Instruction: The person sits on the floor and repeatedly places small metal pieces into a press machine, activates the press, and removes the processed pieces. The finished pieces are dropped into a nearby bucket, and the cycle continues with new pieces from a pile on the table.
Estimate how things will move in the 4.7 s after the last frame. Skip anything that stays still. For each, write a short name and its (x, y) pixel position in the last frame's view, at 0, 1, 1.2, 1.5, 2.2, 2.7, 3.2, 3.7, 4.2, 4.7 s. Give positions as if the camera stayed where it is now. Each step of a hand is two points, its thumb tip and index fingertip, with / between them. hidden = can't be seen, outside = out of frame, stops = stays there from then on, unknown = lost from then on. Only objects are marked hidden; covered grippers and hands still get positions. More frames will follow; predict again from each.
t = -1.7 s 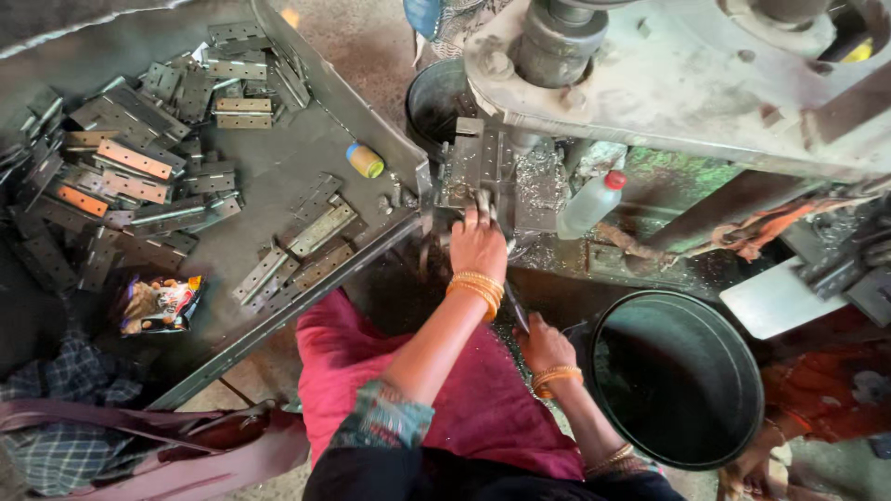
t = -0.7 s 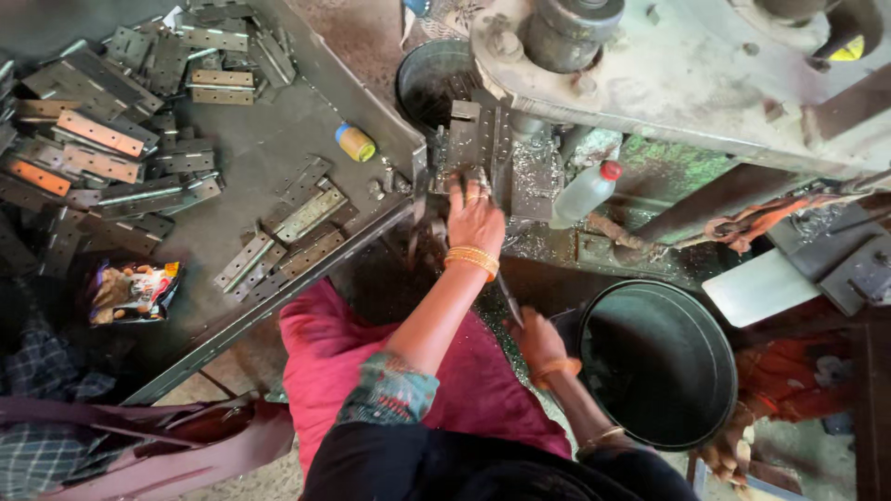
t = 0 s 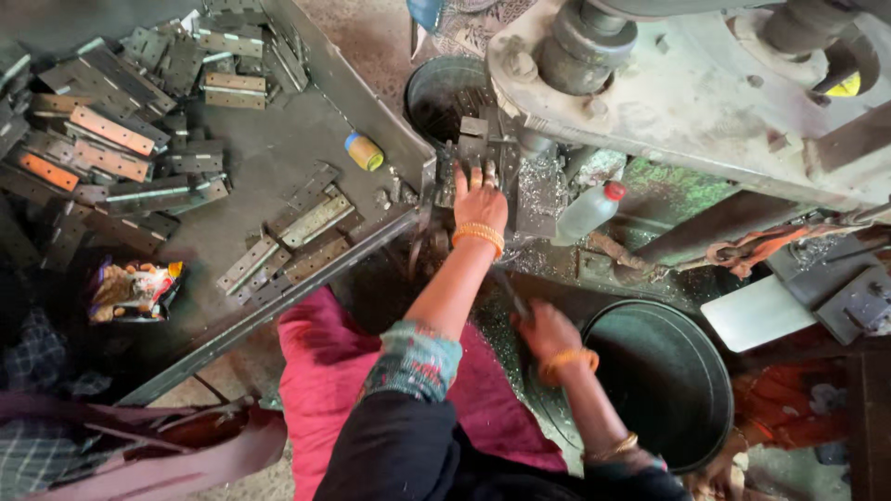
bent metal lever handle: (508, 289) (512, 291) (523, 300) (518, 292) (509, 291) (502, 302) (506, 294) stops
steel hinge: (494, 153) (488, 222) (521, 184) (492, 209) (490, 168) (489, 170) (493, 158) (507, 158) stops
steel hinge: (316, 220) (316, 220) (316, 220) (316, 220) (316, 220) (316, 220) (316, 220) (316, 220) (327, 215) (337, 210)
left hand: (489, 206)/(489, 198) (499, 250)/(505, 236) (526, 212)/(519, 207) (496, 241)/(494, 232) (495, 214)/(490, 206) (493, 206)/(490, 193) (492, 204)/(492, 192) (460, 205)/(463, 199) (326, 229)/(318, 205) (343, 216)/(345, 201)
right hand: (512, 329)/(523, 331) (514, 315)/(530, 301) (517, 316)/(529, 295) (517, 311)/(538, 300) (515, 327)/(528, 326) (512, 325)/(528, 327) (513, 323)/(527, 324) (517, 330)/(533, 324) stops

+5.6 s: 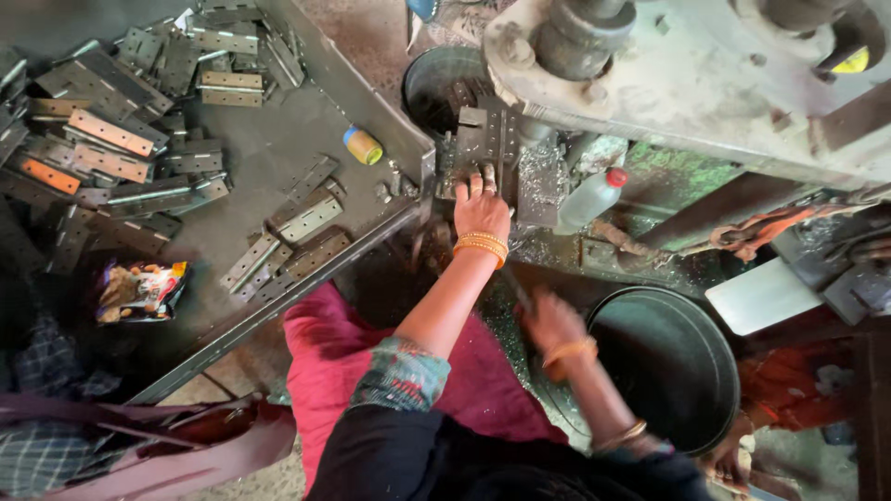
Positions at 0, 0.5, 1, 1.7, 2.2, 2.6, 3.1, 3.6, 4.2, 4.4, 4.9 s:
bent metal lever handle: (514, 285) (507, 297) (510, 283) (507, 286) (509, 282) (513, 280) (507, 293) (512, 284) (504, 293) (503, 276) (499, 270)
steel hinge: (490, 156) (489, 154) (493, 139) (495, 138) (496, 185) (493, 198) (492, 177) (493, 158) (484, 142) (493, 141) (493, 141)
left hand: (501, 207)/(492, 202) (500, 222)/(496, 220) (499, 193)/(498, 184) (498, 169)/(496, 157) (507, 214)/(514, 203) (496, 223)/(492, 219) (496, 211)/(492, 210) (496, 198)/(493, 193) (493, 179)/(488, 165) (476, 188)/(476, 177) (283, 213)/(277, 206)
right hand: (518, 306)/(537, 303) (518, 319)/(529, 315) (517, 311)/(527, 312) (513, 314)/(530, 313) (506, 301)/(526, 287) (505, 303)/(530, 293) (514, 319)/(524, 315) (513, 317)/(528, 316) (517, 317)/(528, 310) (510, 317)/(521, 314) (512, 320)/(525, 317)

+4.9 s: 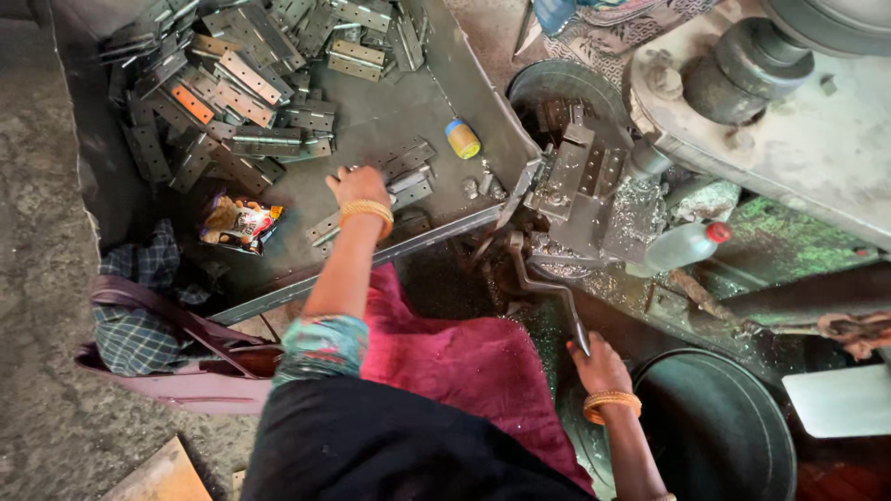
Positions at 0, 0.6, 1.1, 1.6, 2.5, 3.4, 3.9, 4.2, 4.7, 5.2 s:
bent metal lever handle: (567, 296) (573, 323) (570, 318) (582, 306) (586, 308) (575, 314) (583, 321) (579, 318) (586, 313) (572, 313)
steel hinge: (394, 192) (599, 191) (599, 175) (606, 160) (590, 224) (598, 190) (598, 207) (591, 214) (596, 186) (592, 173)
left hand: (379, 189)/(374, 181) (596, 250)/(599, 234) (587, 229)/(586, 227) (587, 219)/(582, 217) (568, 247)/(576, 230) (598, 236)/(591, 233) (593, 234)/(589, 234) (585, 245)/(582, 233) (585, 214)/(590, 196) (587, 216)/(584, 207)
right hand: (567, 349)/(581, 351) (572, 342)/(589, 341) (569, 341)/(583, 343) (577, 342)/(591, 344) (581, 335)/(602, 329) (573, 352)/(585, 353) (579, 348)/(597, 351) (584, 347)/(597, 347) (577, 348)/(592, 350) (576, 352)/(591, 353)

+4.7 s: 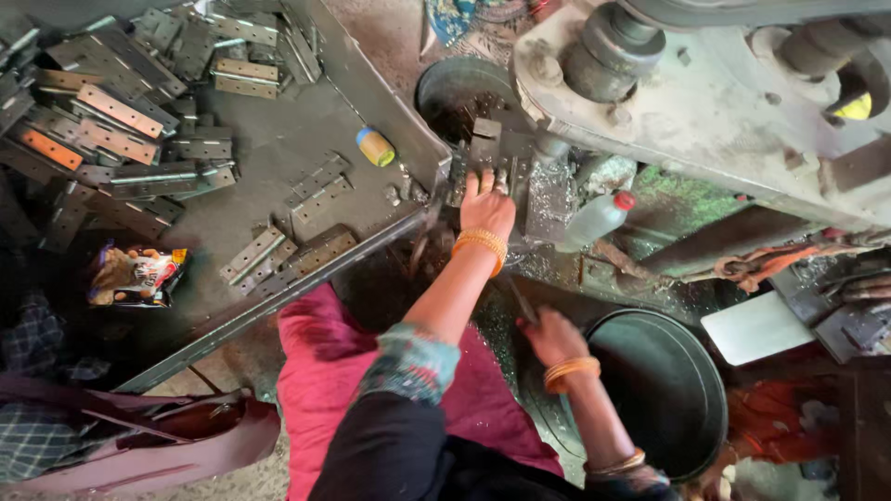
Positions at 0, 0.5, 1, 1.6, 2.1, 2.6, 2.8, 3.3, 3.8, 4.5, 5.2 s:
bent metal lever handle: (518, 295) (506, 297) (502, 290) (500, 283) (504, 291) (525, 295) (519, 300) (514, 312) (504, 304) (503, 303) (524, 300)
steel hinge: (317, 178) (317, 178) (317, 178) (323, 184) (472, 199) (511, 177) (506, 167) (508, 167) (505, 152) (506, 157) (533, 185)
left hand: (499, 201)/(502, 183) (502, 202)/(498, 194) (307, 201)/(293, 194) (339, 199)/(316, 185) (466, 213)/(471, 202) (506, 232)/(500, 233) (510, 227)/(504, 232) (508, 231)/(500, 229) (506, 206)/(506, 199) (508, 189)/(506, 176) (531, 208)/(531, 197)
right hand: (515, 330)/(530, 328) (515, 334)/(529, 332) (515, 337)/(529, 330) (514, 335)/(524, 328) (509, 338)/(522, 335) (520, 313)/(540, 307) (514, 326)/(530, 319) (514, 326)/(532, 328) (514, 324)/(527, 323) (517, 338)/(528, 333) (520, 317)/(536, 300)

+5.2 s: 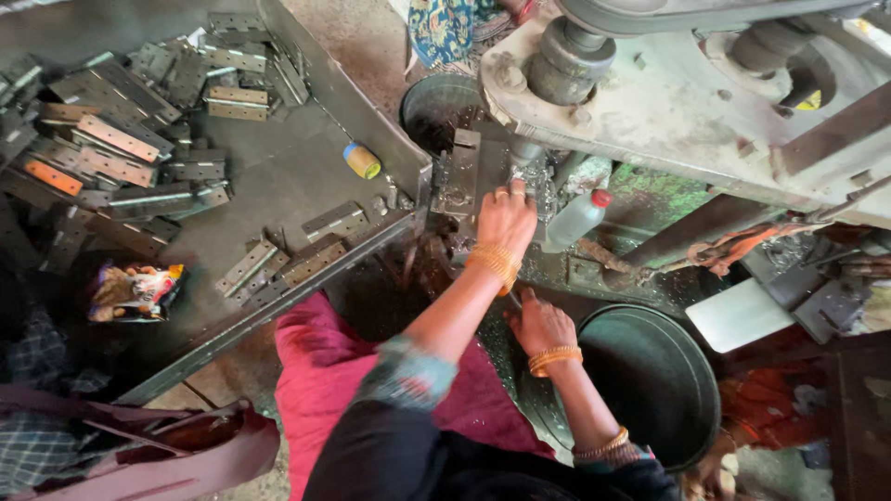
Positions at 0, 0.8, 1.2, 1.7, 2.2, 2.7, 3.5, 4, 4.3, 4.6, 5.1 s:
bent metal lever handle: (512, 299) (499, 305) (499, 303) (512, 292) (496, 281) (488, 277) (503, 293) (509, 290) (504, 295) stops
steel hinge: (512, 188) (484, 195) (489, 182) (496, 161) (492, 166) (492, 166) (492, 166) hidden hidden hidden hidden
steel hinge: (334, 223) (334, 223) (334, 223) (334, 223) (334, 223) (326, 215) (485, 203) (482, 175) stops
left hand: (513, 211)/(512, 201) (484, 229)/(483, 226) (493, 210)/(489, 204) (488, 199)/(487, 186) (384, 227)/(379, 217) (328, 225)/(308, 211) (511, 249)/(512, 234) (491, 232)/(487, 232) (483, 227)/(482, 220) (484, 233)/(479, 235) (483, 228)/(478, 233)
right hand: (509, 315)/(524, 298) (505, 329)/(515, 332) (506, 329)/(521, 329) (510, 329)/(524, 329) (508, 313)/(525, 303) (503, 314)/(521, 304) (502, 321)/(519, 306) (504, 304)/(521, 284) (501, 314)/(522, 299) (500, 318)/(520, 302) (504, 322)/(516, 317)

